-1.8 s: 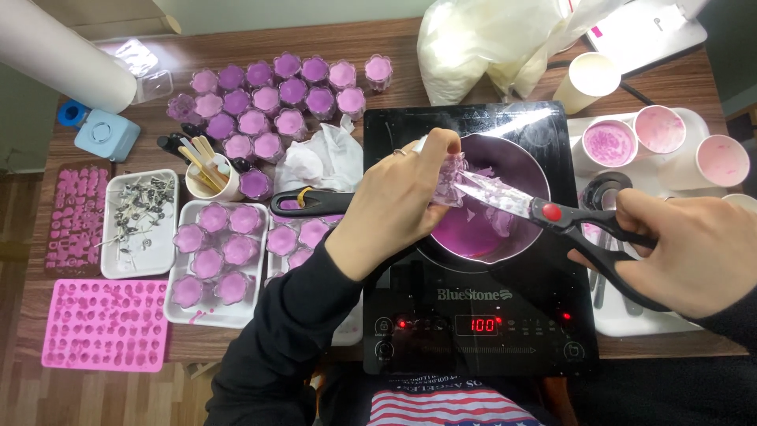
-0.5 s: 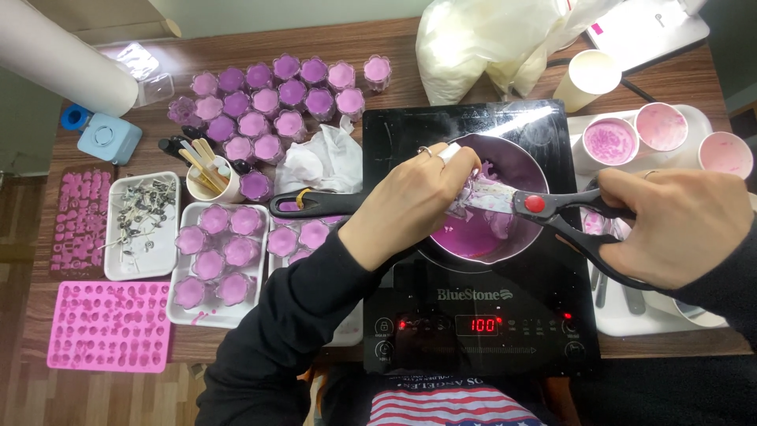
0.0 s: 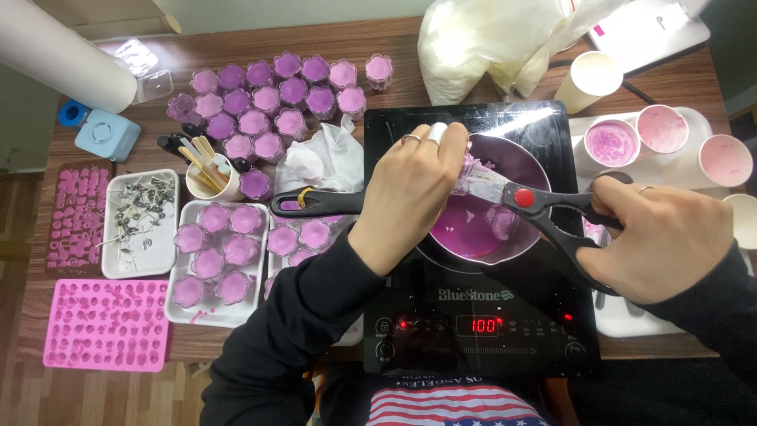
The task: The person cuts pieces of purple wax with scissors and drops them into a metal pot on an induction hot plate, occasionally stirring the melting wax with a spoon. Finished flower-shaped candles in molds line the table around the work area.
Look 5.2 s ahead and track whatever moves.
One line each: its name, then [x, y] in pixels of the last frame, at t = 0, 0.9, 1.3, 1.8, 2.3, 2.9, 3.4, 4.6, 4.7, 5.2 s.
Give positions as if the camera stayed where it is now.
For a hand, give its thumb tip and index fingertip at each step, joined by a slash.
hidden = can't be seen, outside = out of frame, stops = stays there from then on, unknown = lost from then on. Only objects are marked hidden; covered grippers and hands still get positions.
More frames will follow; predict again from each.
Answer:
black-handled scissors with red pivot: [533, 202] [556, 217] [574, 210] [566, 214] [555, 218] [547, 196] [561, 209] [563, 229] stops
clear flower-shaped plastic mold: [460, 175] [443, 183] [437, 186] [456, 188] [474, 204] [467, 179] [471, 184] [438, 181] [445, 185] [465, 192]
left hand: [437, 157]/[446, 150] [450, 204]/[451, 147] [438, 199]/[436, 153] [443, 189]/[463, 162] [462, 187]/[481, 172] [457, 149]/[455, 155] [459, 150]/[453, 163] [430, 190]/[456, 146] [429, 185]/[467, 151] [447, 179]/[487, 157]
right hand: [588, 243]/[611, 223] [584, 261]/[662, 251] [608, 266]/[666, 246] [634, 261]/[655, 230] [610, 263]/[650, 238] [602, 236]/[634, 210] [615, 247]/[650, 221] [633, 274]/[652, 250] [628, 274]/[645, 252] [629, 264]/[643, 249]

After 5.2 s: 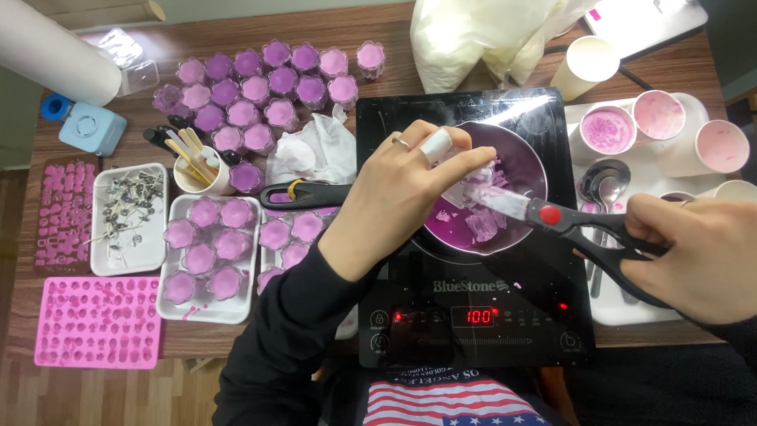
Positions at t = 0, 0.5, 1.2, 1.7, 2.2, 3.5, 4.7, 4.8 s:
black-handled scissors with red pivot: [558, 219] [552, 219] [558, 203] [556, 219] [565, 216] [552, 201] [542, 219] [550, 209]
clear flower-shaped plastic mold: [465, 185] [474, 185] [471, 182] [466, 182] [458, 184] [480, 190] [487, 192] [488, 189]
left hand: [446, 171]/[487, 149] [456, 169]/[497, 144] [452, 165]/[484, 139] [445, 168]/[473, 143] [442, 167]/[473, 142] [459, 209]/[459, 177] [459, 185]/[466, 177] [460, 200]/[468, 177]
right hand: [629, 257]/[644, 241] [607, 257]/[641, 249] [610, 246]/[636, 229] [600, 252]/[640, 242] [586, 266]/[632, 259] [605, 252]/[641, 237] [576, 266]/[629, 253] [584, 259]/[637, 251]

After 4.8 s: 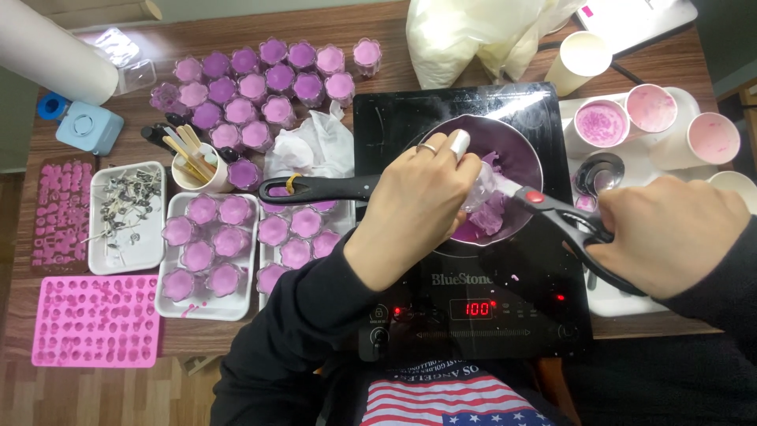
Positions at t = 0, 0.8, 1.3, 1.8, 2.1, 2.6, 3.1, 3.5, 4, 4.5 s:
black-handled scissors with red pivot: [542, 205] [543, 207] [559, 212] [545, 228] [528, 225] [470, 248] [397, 290] [368, 310] [369, 304] [401, 276]
clear flower-shaped plastic mold: [479, 186] [470, 187] [452, 185] [433, 215] [433, 220] [390, 252] [287, 321] [264, 344] [277, 329] [260, 336]
left hand: [452, 197]/[459, 174] [440, 192]/[450, 175] [447, 213]/[453, 150] [441, 228]/[435, 183] [451, 245]/[427, 185] [426, 268]/[390, 207] [321, 324]/[286, 289] [296, 341]/[263, 317] [305, 336]/[274, 306] [378, 339]/[360, 295]
right hand: [576, 254]/[627, 245] [563, 261]/[628, 253] [584, 265]/[653, 257] [547, 273]/[597, 280] [530, 278]/[559, 282] [466, 305]/[475, 305] [399, 339]/[416, 338] [372, 352]/[397, 353] [377, 346]/[401, 345] [406, 326]/[427, 328]

